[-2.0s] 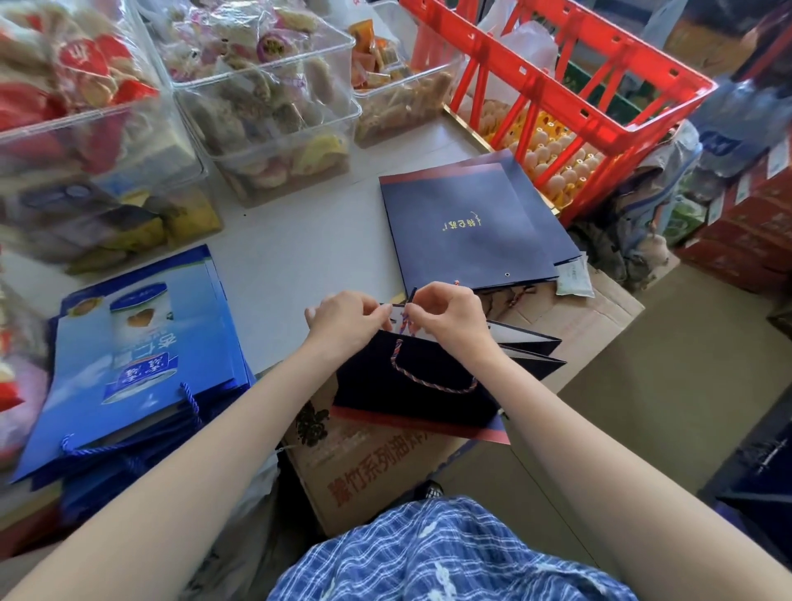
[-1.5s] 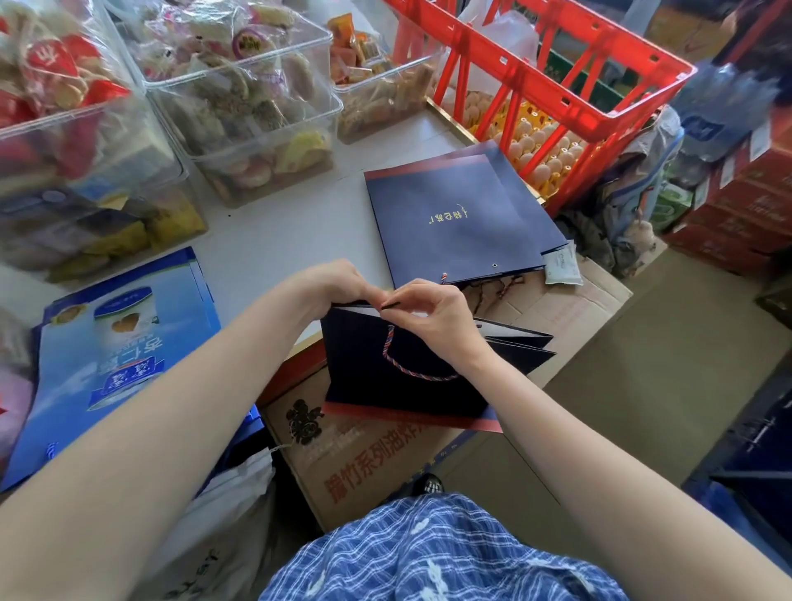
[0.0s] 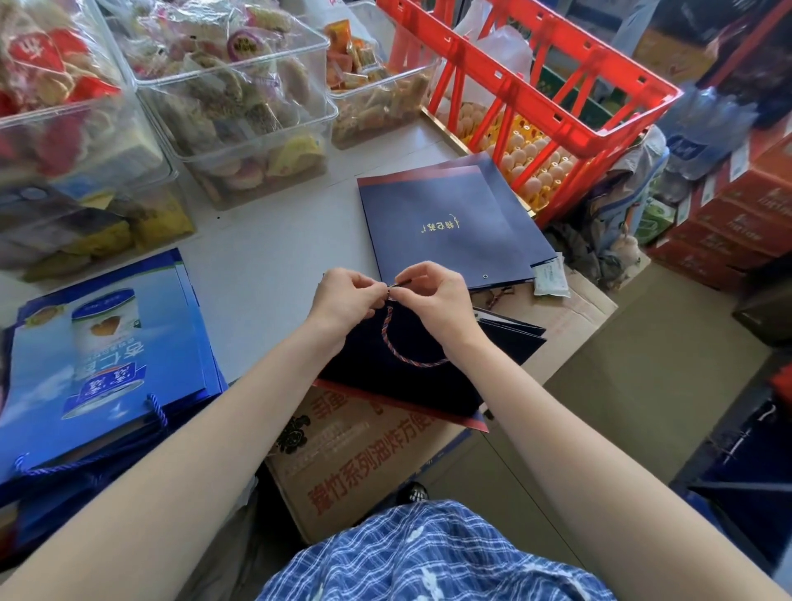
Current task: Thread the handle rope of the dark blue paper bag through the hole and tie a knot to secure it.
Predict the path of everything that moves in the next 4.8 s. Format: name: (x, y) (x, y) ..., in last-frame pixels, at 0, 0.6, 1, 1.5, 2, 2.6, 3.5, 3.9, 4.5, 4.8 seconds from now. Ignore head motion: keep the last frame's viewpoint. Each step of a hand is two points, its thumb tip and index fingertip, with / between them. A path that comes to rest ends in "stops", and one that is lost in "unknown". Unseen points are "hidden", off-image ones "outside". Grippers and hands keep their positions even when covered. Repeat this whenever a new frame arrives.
dark blue paper bag: (421, 366) (426, 353) (427, 355) (427, 361) (417, 365) (408, 364) (407, 362) (408, 360) (417, 347) (425, 347)
left hand: (385, 286)/(389, 294) (390, 303)/(384, 301) (391, 300)/(387, 280) (376, 289)/(362, 278) (383, 297)/(373, 279) (384, 303)/(365, 281) (387, 297)/(378, 288) (386, 294)/(376, 285) (380, 300)/(371, 295) (392, 295)/(384, 302)
right hand: (387, 291)/(397, 283) (392, 302)/(394, 291) (402, 297)/(392, 292) (395, 297)/(386, 295) (396, 296)/(386, 295) (394, 300)/(380, 298) (384, 311)/(383, 302) (383, 305)/(383, 296) (404, 288)/(400, 285) (402, 286)/(400, 284)

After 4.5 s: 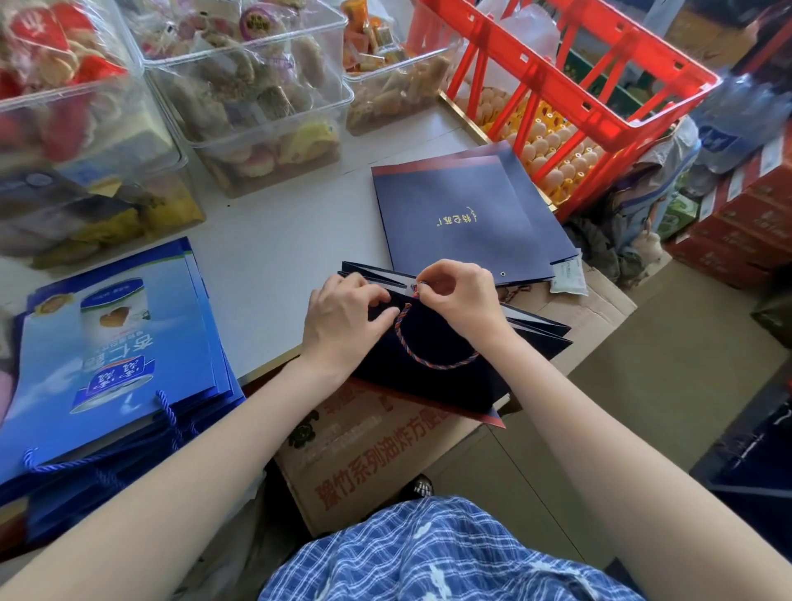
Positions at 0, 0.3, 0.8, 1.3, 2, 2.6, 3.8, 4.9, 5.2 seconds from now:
dark blue paper bag: (433, 351) (441, 351) (441, 354) (430, 352) (430, 359) (424, 355) (431, 360) (430, 334) (429, 335)
red, white and blue handle rope: (427, 363) (431, 355) (429, 368) (422, 377) (423, 392) (417, 391) (423, 403) (424, 360) (427, 359)
red, white and blue handle rope: hidden hidden hidden hidden (411, 324) (406, 303) (408, 294) (407, 267) (409, 264)
left hand: (397, 300)/(386, 294) (409, 295)/(399, 302) (406, 309)/(397, 316) (387, 302)/(377, 313) (390, 306)/(392, 305) (384, 292)/(383, 295) (414, 293)/(410, 295) (401, 259)/(406, 255) (405, 261)/(401, 256)
right hand: (421, 288)/(418, 284) (420, 286)/(417, 284) (436, 291)/(413, 286) (446, 282)/(418, 281) (434, 311)/(423, 317) (420, 300)/(423, 306) (413, 304)/(421, 303) (410, 264)/(408, 258) (420, 265)/(422, 254)

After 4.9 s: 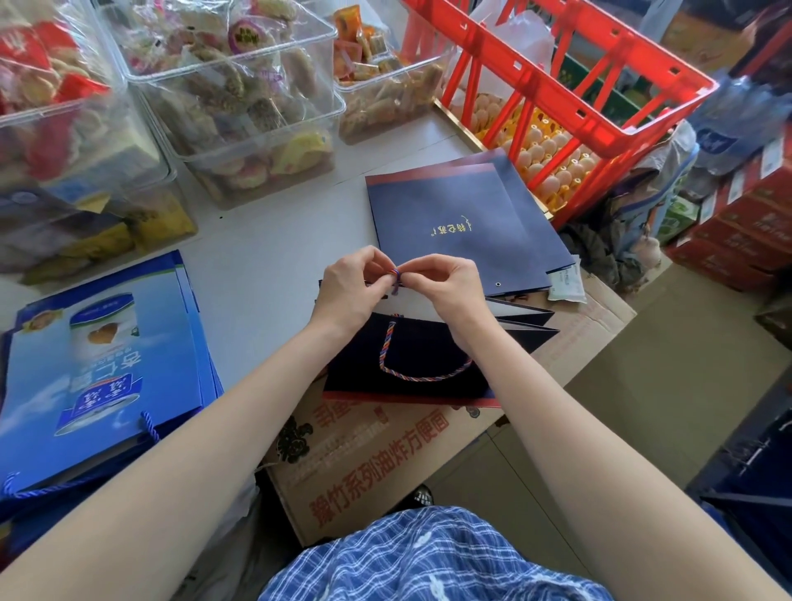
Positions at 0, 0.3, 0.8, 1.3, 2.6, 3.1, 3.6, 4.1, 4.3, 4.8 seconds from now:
dark blue paper bag: (421, 351) (419, 352) (416, 345) (417, 345) (424, 352) (446, 374) (444, 386) (437, 378) (438, 376) (446, 396)
red, white and blue handle rope: (415, 378) (417, 377) (418, 369) (416, 373) (423, 382) (479, 366) (463, 409) (456, 418) (462, 428) (464, 432)
red, white and blue handle rope: (396, 283) (399, 280) (395, 278) (393, 282) (413, 292) (435, 314) (426, 345) (385, 342) (387, 349) (403, 370)
left hand: (390, 274)/(395, 271) (394, 276)/(391, 271) (391, 275)/(391, 270) (392, 277)/(388, 262) (378, 291)/(380, 301) (429, 332)/(431, 341) (430, 335)/(423, 337) (383, 322)/(380, 329) (387, 327)/(383, 335) (456, 324)/(445, 322)
right hand: (400, 280)/(397, 273) (410, 280)/(411, 269) (411, 271)/(419, 262) (406, 274)/(410, 266) (416, 287)/(417, 274) (441, 304)/(441, 290) (444, 348)/(447, 334) (476, 337)/(467, 329) (478, 330)/(486, 291) (483, 339)/(478, 302)

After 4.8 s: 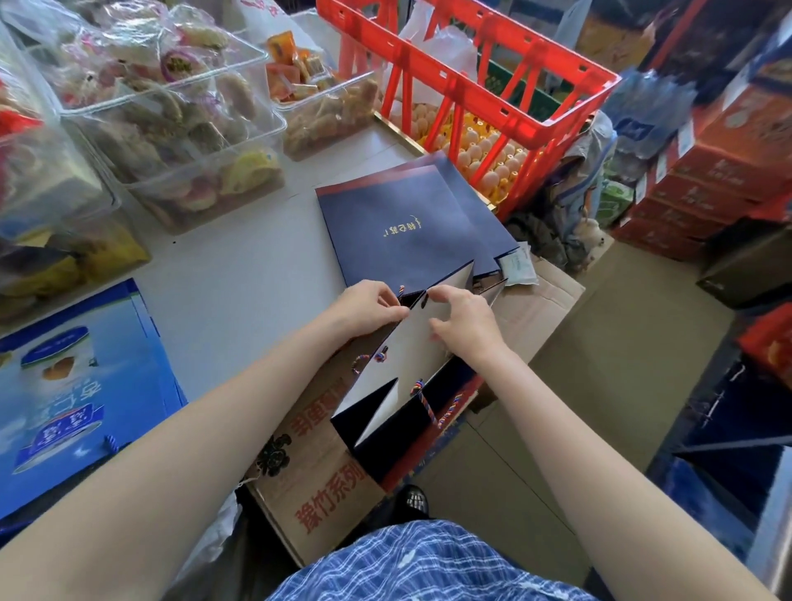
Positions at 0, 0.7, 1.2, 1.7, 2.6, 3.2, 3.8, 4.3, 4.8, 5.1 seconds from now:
dark blue paper bag: (408, 378) (358, 383) (372, 373) (370, 390) (366, 390) (362, 380) (365, 374) stops
red, white and blue handle rope: (428, 409) (377, 426) (380, 387) (359, 398) (365, 397) (363, 392) (365, 380) stops
red, white and blue handle rope: (365, 359) (400, 317) (403, 305) (404, 305) (394, 300) (397, 304) (387, 294) (389, 299) (390, 294) (385, 292)
left hand: (408, 309)/(399, 310) (370, 329)/(373, 328) (392, 304)/(393, 321) (414, 318)/(393, 332) (386, 305)/(387, 309) (395, 309)/(396, 306) (386, 302)/(388, 300) (385, 300)/(386, 300) (388, 298)/(387, 293) (384, 293)/(382, 289)
right hand: (435, 320)/(428, 287) (411, 314)/(421, 315) (410, 311)/(418, 312) (394, 326)/(402, 323) (387, 317)/(393, 314) (399, 307)/(406, 304) (394, 297)/(391, 295) (394, 297)/(394, 294) (395, 290)/(390, 287) (388, 291)/(387, 291)

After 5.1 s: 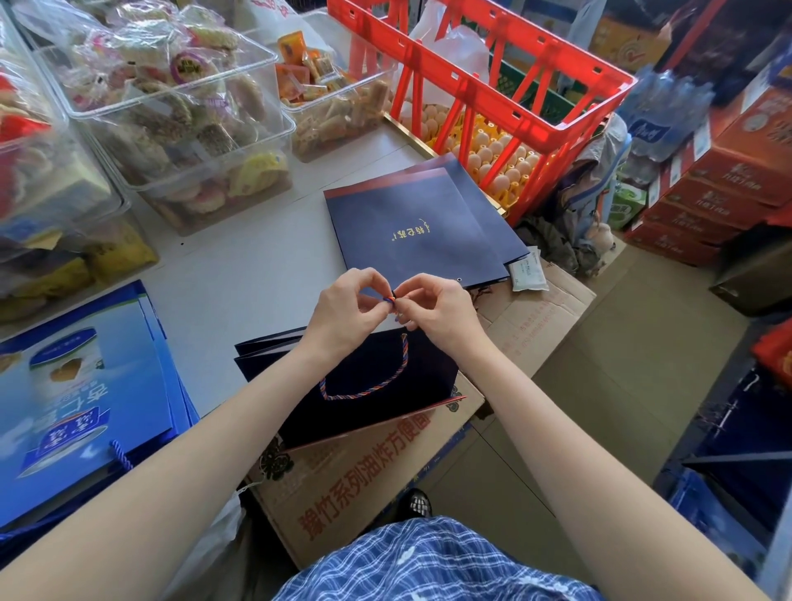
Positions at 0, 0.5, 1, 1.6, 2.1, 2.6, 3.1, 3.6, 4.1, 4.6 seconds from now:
red, white and blue handle rope: (369, 392) (368, 389) (365, 388) (365, 382) (371, 370) (364, 373) (362, 380) stops
left hand: (392, 303)/(389, 298) (387, 297)/(381, 296) (384, 295)/(381, 292) (382, 296)/(364, 274) (382, 289)/(364, 278) (385, 293)/(370, 279) (383, 297)/(365, 283) (385, 303)/(379, 291) (386, 309)/(383, 300) (383, 297)/(383, 294)
right hand: (396, 300)/(395, 300) (395, 302)/(389, 302) (389, 299)/(388, 300) (388, 298)/(384, 297) (393, 295)/(391, 295) (390, 302)/(388, 300) (395, 305)/(387, 301) (395, 306)/(387, 303) (397, 301)/(391, 298) (380, 308)/(383, 300)

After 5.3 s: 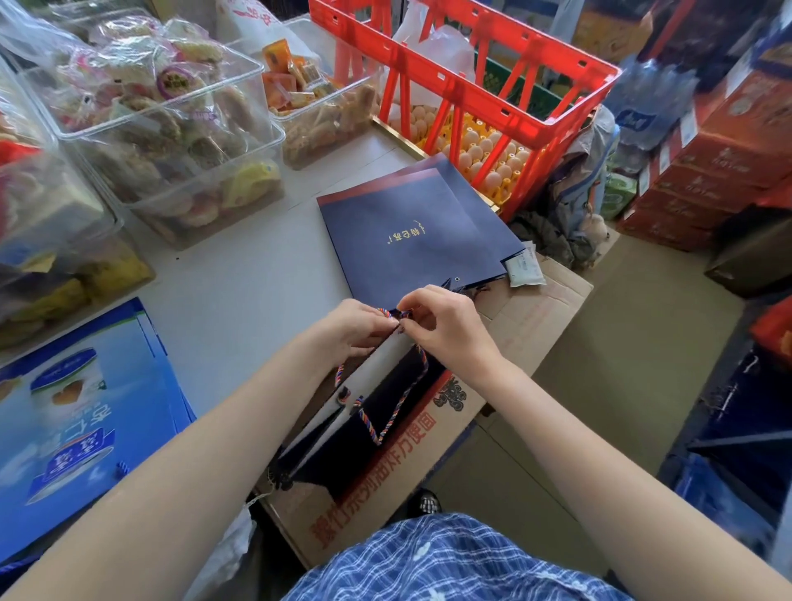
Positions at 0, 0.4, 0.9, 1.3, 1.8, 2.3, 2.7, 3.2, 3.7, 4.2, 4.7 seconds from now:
dark blue paper bag: (365, 403) (403, 402) (408, 387) (402, 388) (390, 387) (387, 392) (389, 387) (390, 387) (380, 390) (389, 396) (372, 404)
red, white and blue handle rope: (394, 416) (433, 433) (440, 414) (438, 403) (426, 401) (427, 401) (426, 401) (425, 400) (403, 393) (441, 410) (410, 400)
red, white and blue handle rope: (353, 347) (358, 358) (362, 356) (350, 362) (336, 366) (333, 368) (334, 366) (334, 366) (331, 367) (312, 385) (344, 397)
left hand: (397, 325)/(395, 325) (377, 307)/(378, 310) (359, 305)/(368, 307) (347, 307)/(352, 310) (373, 329)/(373, 320) (366, 330)/(366, 323) (371, 328)/(368, 320) (368, 329)/(366, 320) (345, 308)/(360, 310) (318, 330)/(331, 331) (371, 346)/(371, 348)
right hand: (406, 319)/(400, 312) (409, 339)/(407, 320) (431, 327)/(426, 315) (394, 329)/(387, 321) (374, 327)/(373, 321) (370, 320)/(369, 317) (375, 330)/(373, 316) (373, 325)/(371, 321) (382, 339)/(393, 313) (412, 337)/(433, 345) (369, 348)/(370, 339)

